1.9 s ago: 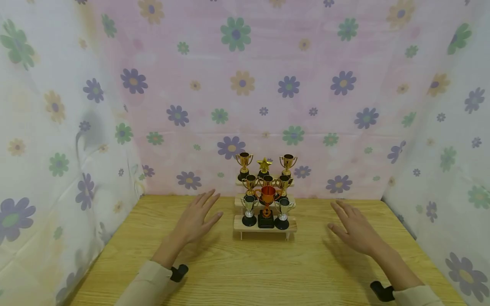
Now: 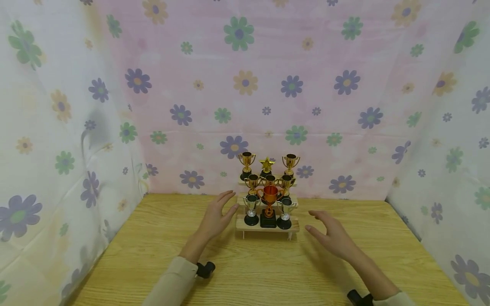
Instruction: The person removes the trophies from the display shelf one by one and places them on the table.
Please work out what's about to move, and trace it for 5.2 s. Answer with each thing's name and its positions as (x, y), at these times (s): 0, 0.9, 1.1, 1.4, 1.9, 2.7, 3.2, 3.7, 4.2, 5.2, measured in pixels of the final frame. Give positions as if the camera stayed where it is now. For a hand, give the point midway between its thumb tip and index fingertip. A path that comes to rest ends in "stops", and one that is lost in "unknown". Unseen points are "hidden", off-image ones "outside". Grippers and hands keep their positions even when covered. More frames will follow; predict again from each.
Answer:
right hand: (302, 218) (289, 219) (286, 219) (283, 219) (279, 219) (278, 222) (278, 221) (279, 219) (280, 220) (286, 218)

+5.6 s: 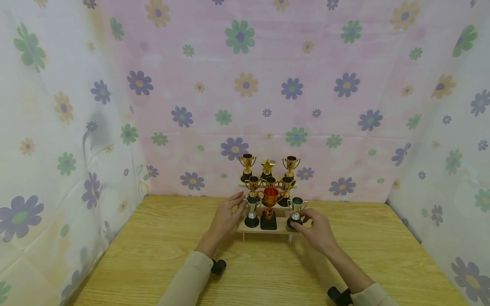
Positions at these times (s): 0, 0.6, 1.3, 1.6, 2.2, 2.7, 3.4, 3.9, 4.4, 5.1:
small silver trophy: (296, 213) (300, 213) (306, 213) (308, 212) (310, 211) (314, 210) (319, 209) (322, 208) (326, 208) (334, 210)
right hand: (288, 220) (293, 220) (298, 219) (300, 218) (303, 217) (306, 216) (311, 216) (314, 215) (318, 214) (326, 216)

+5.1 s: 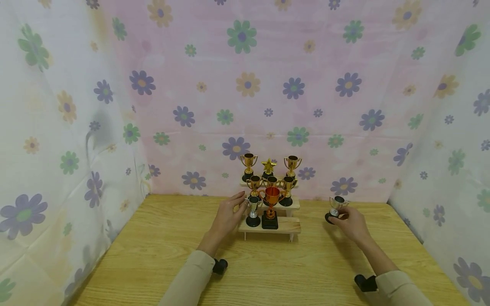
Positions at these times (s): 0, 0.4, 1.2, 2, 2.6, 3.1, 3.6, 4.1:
right hand: (327, 216) (330, 217) (333, 220) (334, 222) (336, 223) (340, 225) (341, 228) (338, 230)

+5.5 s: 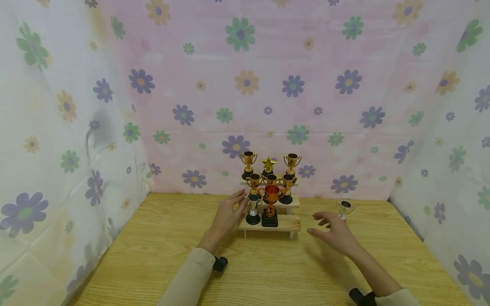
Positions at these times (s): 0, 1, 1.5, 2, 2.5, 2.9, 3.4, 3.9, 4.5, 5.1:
right hand: (305, 221) (286, 222) (278, 219) (269, 218) (264, 216) (262, 215) (262, 215) (262, 215) (262, 215) (266, 214)

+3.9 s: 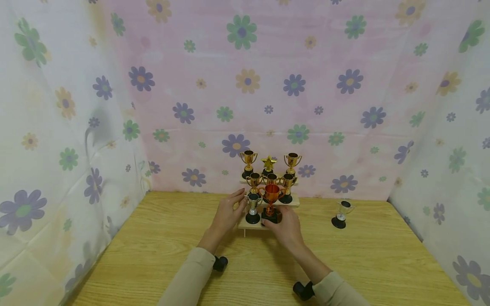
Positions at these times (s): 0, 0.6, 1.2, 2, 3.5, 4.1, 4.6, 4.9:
red-bronze trophy with square base: (270, 205) (271, 205) (274, 204) (279, 203) (296, 204) (304, 204) (310, 203) (312, 202)
right hand: (262, 214) (262, 214) (266, 213) (271, 213) (289, 215) (295, 215) (301, 213) (304, 212)

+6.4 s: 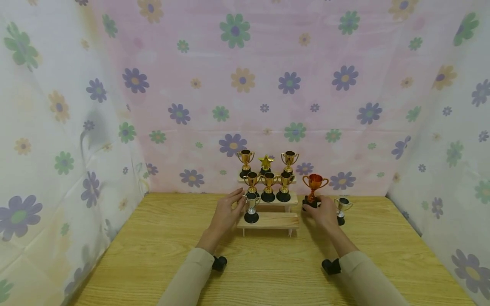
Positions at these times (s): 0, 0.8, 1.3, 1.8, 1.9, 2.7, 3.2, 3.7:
right hand: (303, 202) (305, 201) (305, 203) (306, 206) (307, 206) (307, 211) (307, 211) (302, 211)

